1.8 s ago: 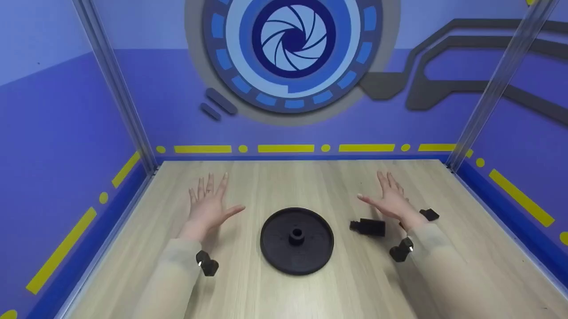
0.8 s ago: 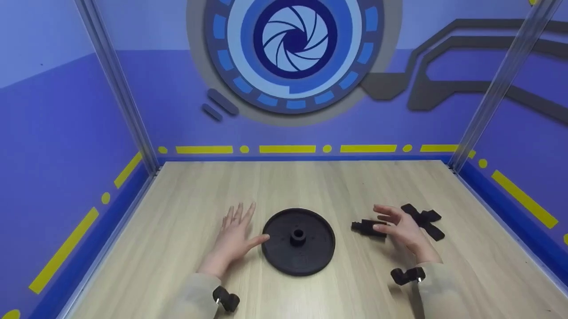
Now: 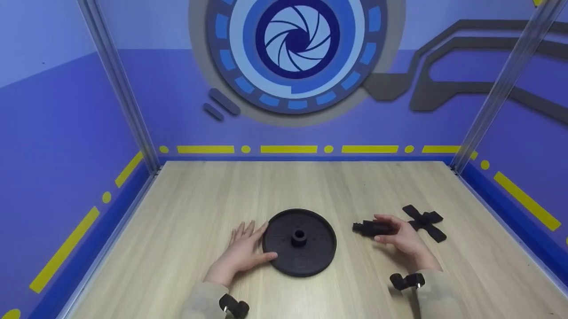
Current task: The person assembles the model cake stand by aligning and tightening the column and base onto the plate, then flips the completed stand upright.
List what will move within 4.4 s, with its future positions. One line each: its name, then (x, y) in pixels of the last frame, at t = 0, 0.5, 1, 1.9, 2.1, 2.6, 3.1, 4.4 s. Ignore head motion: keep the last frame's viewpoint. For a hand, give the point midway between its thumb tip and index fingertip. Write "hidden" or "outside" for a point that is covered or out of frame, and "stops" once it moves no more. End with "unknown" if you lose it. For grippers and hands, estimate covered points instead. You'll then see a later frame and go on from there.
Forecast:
black cylindrical column: (372, 229) (372, 229) (371, 229) (361, 218) (358, 218) (345, 217) (329, 213) (302, 221)
right hand: (376, 229) (377, 232) (377, 231) (368, 217) (363, 218) (350, 216) (332, 210) (307, 216)

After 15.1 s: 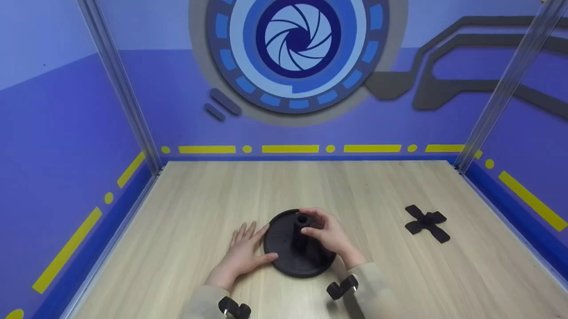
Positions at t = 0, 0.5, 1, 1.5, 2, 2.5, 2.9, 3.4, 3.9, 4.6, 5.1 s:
right hand: (303, 223) (304, 223) (304, 223) (303, 223) (303, 223) (303, 224) (314, 220) (357, 216) (409, 211) (439, 225) (438, 232)

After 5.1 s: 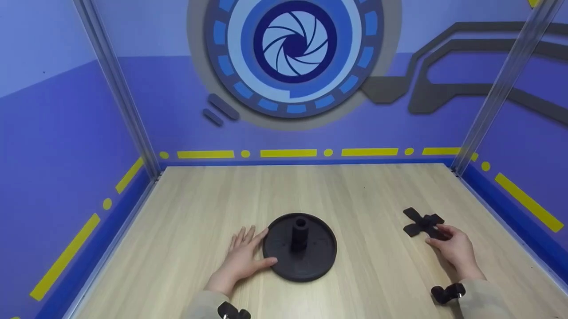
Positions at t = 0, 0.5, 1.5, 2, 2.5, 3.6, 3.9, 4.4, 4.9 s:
black cross-shaped base: (424, 225) (424, 225) (411, 213) (391, 207) (371, 205) (321, 204) (312, 206) (302, 214) (301, 216)
right hand: (435, 235) (436, 235) (420, 223) (408, 215) (391, 210) (340, 200) (330, 203) (320, 210) (319, 213)

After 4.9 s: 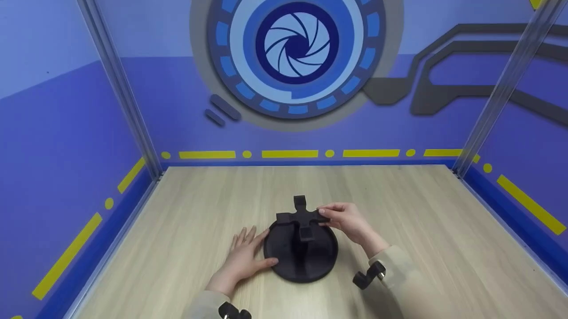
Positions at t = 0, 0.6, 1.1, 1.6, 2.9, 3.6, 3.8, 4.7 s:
right hand: (320, 214) (319, 217) (321, 221) (319, 229) (322, 213) (325, 221) (324, 224) (319, 232)

